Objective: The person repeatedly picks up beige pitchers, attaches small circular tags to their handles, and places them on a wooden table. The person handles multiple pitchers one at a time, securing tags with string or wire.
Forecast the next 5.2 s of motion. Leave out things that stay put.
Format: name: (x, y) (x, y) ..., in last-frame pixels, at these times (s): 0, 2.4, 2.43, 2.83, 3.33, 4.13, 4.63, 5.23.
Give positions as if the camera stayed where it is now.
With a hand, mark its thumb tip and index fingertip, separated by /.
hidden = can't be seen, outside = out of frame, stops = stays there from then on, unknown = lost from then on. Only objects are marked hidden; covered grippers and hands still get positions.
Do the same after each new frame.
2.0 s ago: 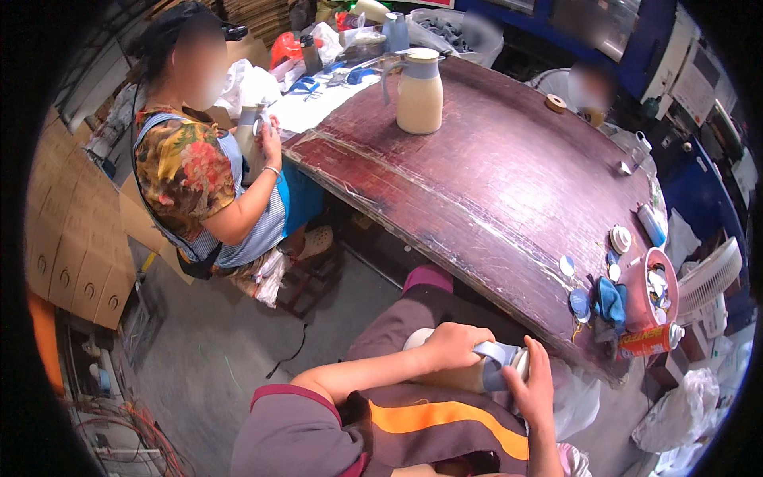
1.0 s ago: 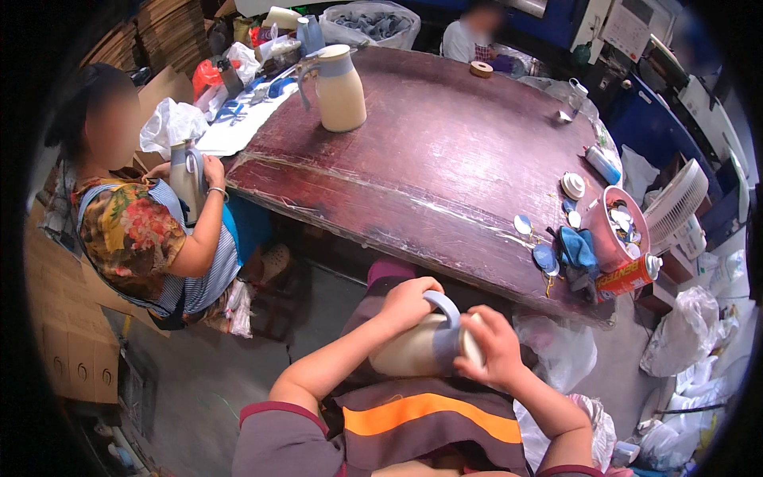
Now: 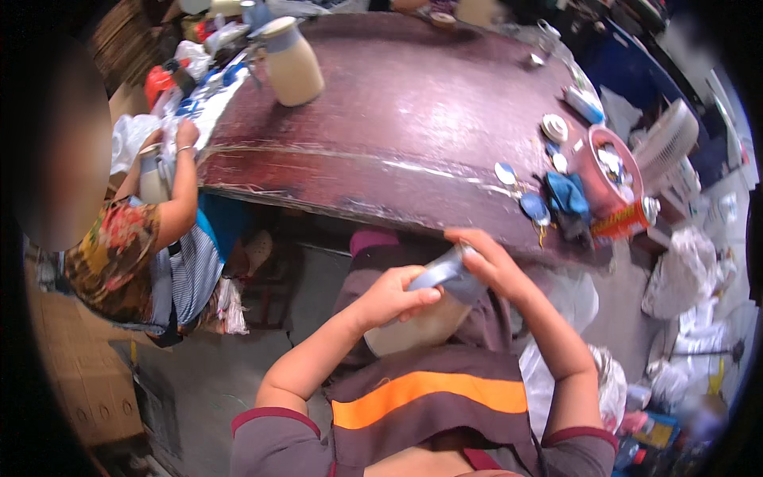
beige pitcher with blue handle: (427, 310) (425, 275) (424, 276) (418, 286) (318, 164) (254, 107) stops
beige pitcher with blue handle: (477, 11) (477, 11) (477, 11) (477, 11) (477, 11) (434, 68) (449, 79) (435, 304)
cream pitcher lid: (467, 256) (437, 214) (437, 215) (429, 218) (302, 101) hidden hidden hidden
round tag with gold string: (505, 174) (446, 263) (448, 260) (456, 268) (321, 160) hidden hidden hidden
left hand: (442, 294)/(439, 292) (437, 278)/(439, 265) (437, 277)/(438, 266) (416, 266)/(416, 261) (315, 174)/(310, 168) (350, 170)/(348, 166) (353, 171)/(350, 171) (445, 254)/(448, 242)
right hand: (466, 256)/(455, 232) (446, 255)/(445, 240) (457, 244)/(456, 233) (467, 264)/(462, 266) (459, 286)/(452, 286) (483, 79)/(484, 59) (495, 93)/(505, 92) (511, 291)/(514, 271)

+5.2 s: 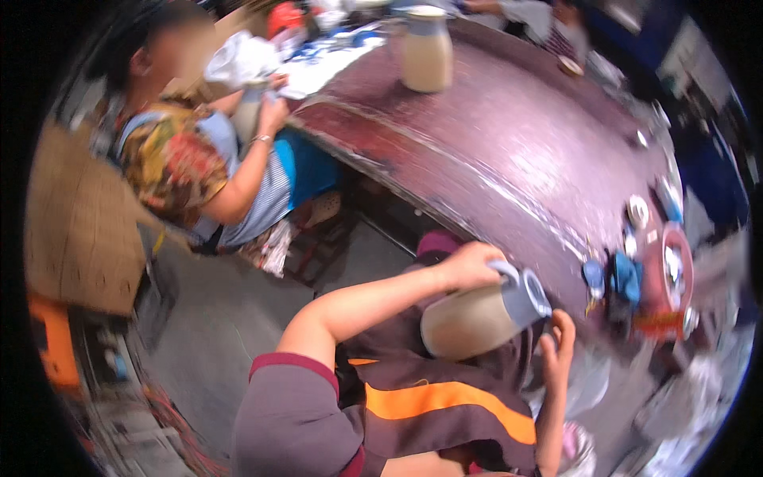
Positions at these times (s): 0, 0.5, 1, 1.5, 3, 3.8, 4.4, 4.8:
beige pitcher with blue handle: (482, 315) (486, 300) (494, 294) (500, 293) (473, 307) (446, 340) (483, 292) (484, 291)
cream pitcher lid: hidden hidden hidden (560, 358) (527, 308) (467, 356) (518, 246) (514, 241)
round tag with gold string: (593, 274) (593, 274) (593, 274) (593, 274) (593, 274) (593, 274) (591, 261) (597, 259)
left hand: (497, 280)/(503, 270) (484, 245)/(494, 243) (490, 248)/(492, 248) (493, 258)/(495, 253) (498, 323)/(490, 307) (503, 299)/(499, 296) (495, 304)/(496, 297) (492, 286)/(495, 292)
right hand: (541, 337)/(550, 321) (496, 393)/(500, 394) (491, 389)/(494, 386) (542, 381)/(546, 370) (520, 317)/(529, 289) (457, 397)/(453, 355) (578, 256)/(591, 247) (604, 249)/(606, 245)

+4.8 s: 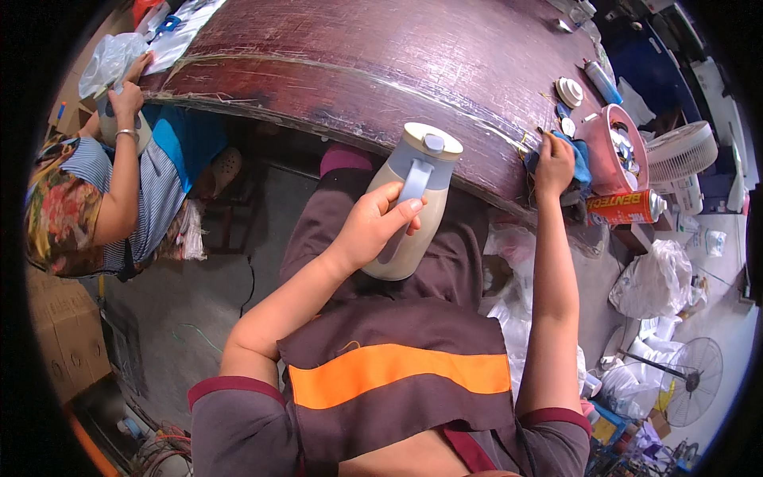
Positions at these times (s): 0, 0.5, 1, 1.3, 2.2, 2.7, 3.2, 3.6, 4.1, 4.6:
beige pitcher with blue handle: (408, 207) (410, 212) (413, 213) (405, 217) (401, 205) (269, 61) (121, 107) stops
cream pitcher lid: (433, 140) (442, 149) (442, 145) (438, 143) (414, 126) (242, 6) outside stops
round tag with gold string: (539, 149) (419, 200) (421, 181) (418, 176) (416, 157) (273, 35) outside outside outside hidden
left hand: (416, 200)/(423, 204) (416, 205)/(421, 198) (407, 181)/(412, 169) (405, 177)/(411, 164) (391, 188)/(392, 188) (265, 61)/(249, 54) (400, 195)/(405, 199) (406, 240)/(411, 242) stops
right hand: (546, 138)/(547, 134) (444, 198)/(441, 195) (458, 195)/(459, 159) (433, 205)/(450, 147) (455, 212)/(450, 214) (445, 231)/(440, 228) (445, 233)/(441, 234) (435, 231)/(433, 236) stops

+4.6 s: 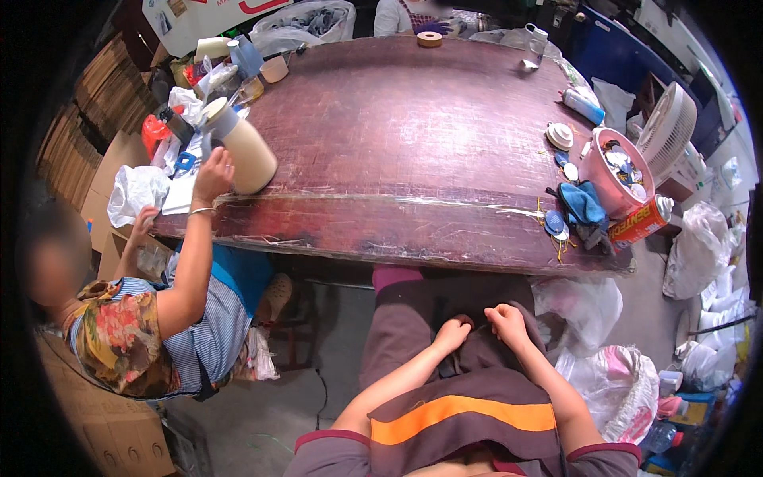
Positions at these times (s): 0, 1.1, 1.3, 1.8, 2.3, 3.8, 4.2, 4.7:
beige pitcher with blue handle: hidden (462, 75) (502, 103) (484, 141) (483, 321) (456, 316) (455, 314) (485, 329)
left hand: (469, 325)/(472, 325) (467, 314)/(468, 321) (467, 315)/(466, 322) (467, 312)/(469, 315) (441, 277)/(460, 291) (440, 270)/(441, 259) (440, 268)/(444, 254) (471, 299)/(485, 282)
right hand: (488, 310)/(490, 319) (501, 195)/(504, 184) (532, 105)/(547, 84) (512, 174)/(527, 146) (527, 305)/(536, 289) (520, 344)/(524, 336) (519, 342)/(524, 332) (569, 317)/(551, 309)

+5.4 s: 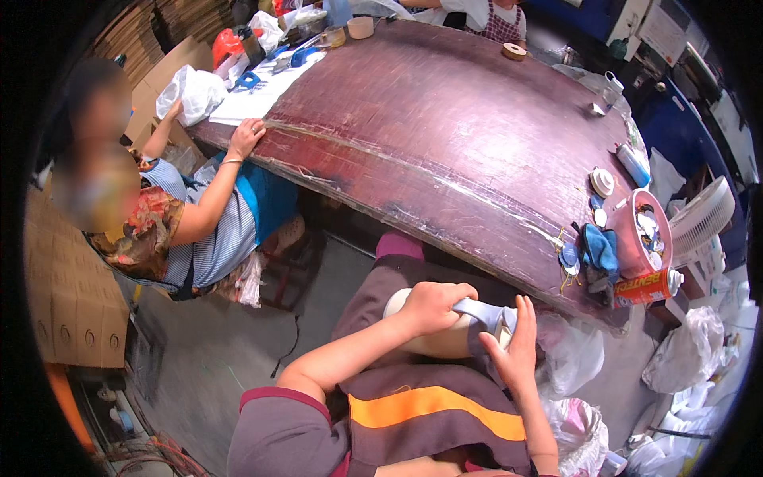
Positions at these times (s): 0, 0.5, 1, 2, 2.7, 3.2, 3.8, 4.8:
beige pitcher with blue handle: (447, 326) (432, 334) (439, 310) (444, 322) (449, 320) (439, 335) (471, 308) (456, 300)
cream pitcher lid: (508, 327) (472, 349) (505, 307) (501, 325) (509, 311) (498, 315) (505, 258) (481, 241)
left hand: (457, 306)/(472, 294) (476, 282)/(476, 274) (466, 314)/(469, 298) (456, 298)/(465, 285) (466, 310)/(476, 296) (451, 320)/(449, 312) (475, 309)/(469, 305) (437, 275)/(451, 278)
right hand: (491, 333)/(522, 298) (460, 363)/(463, 329) (486, 323)/(514, 284) (486, 348)/(508, 303) (496, 324)/(515, 288) (482, 333)/(482, 298) (564, 249)/(572, 242) (555, 269)/(559, 272)

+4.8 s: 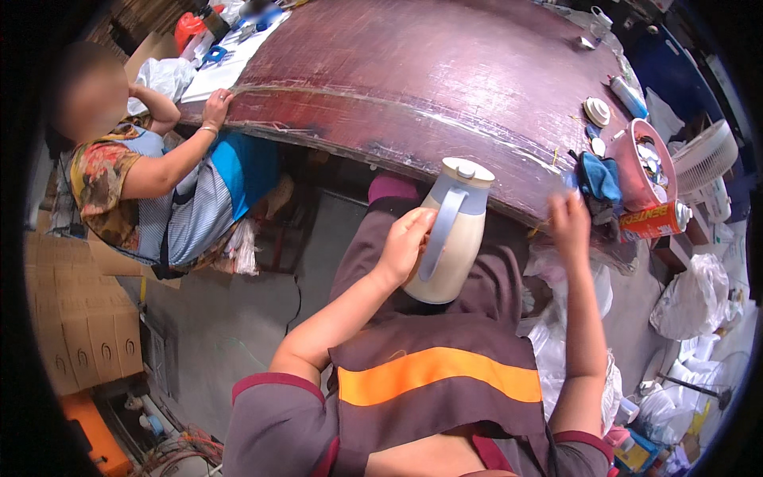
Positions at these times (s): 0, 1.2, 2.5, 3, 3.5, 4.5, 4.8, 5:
beige pitcher with blue handle: (448, 236) (444, 242) (447, 242) (447, 243) (436, 258) (270, 63) stops
cream pitcher lid: (469, 171) (462, 179) (468, 176) (470, 180) (469, 205) (245, 26) stops
round tag with gold string: (569, 181) (449, 221) (476, 199) (493, 232) (487, 247) (245, 60) stops
left hand: (425, 211)/(440, 214) (434, 234)/(437, 224) (462, 200)/(451, 192) (451, 209)/(444, 186) (442, 238)/(440, 212) (262, 107)/(245, 108) (378, 112)/(376, 105) (387, 119)/(387, 115)
right hand: (553, 198)/(557, 201) (485, 227)/(465, 207) (472, 207)/(477, 209) (485, 231)/(488, 234) (485, 261)/(487, 256) (461, 265)/(474, 236) (501, 213)/(502, 194) (513, 159)/(514, 144)

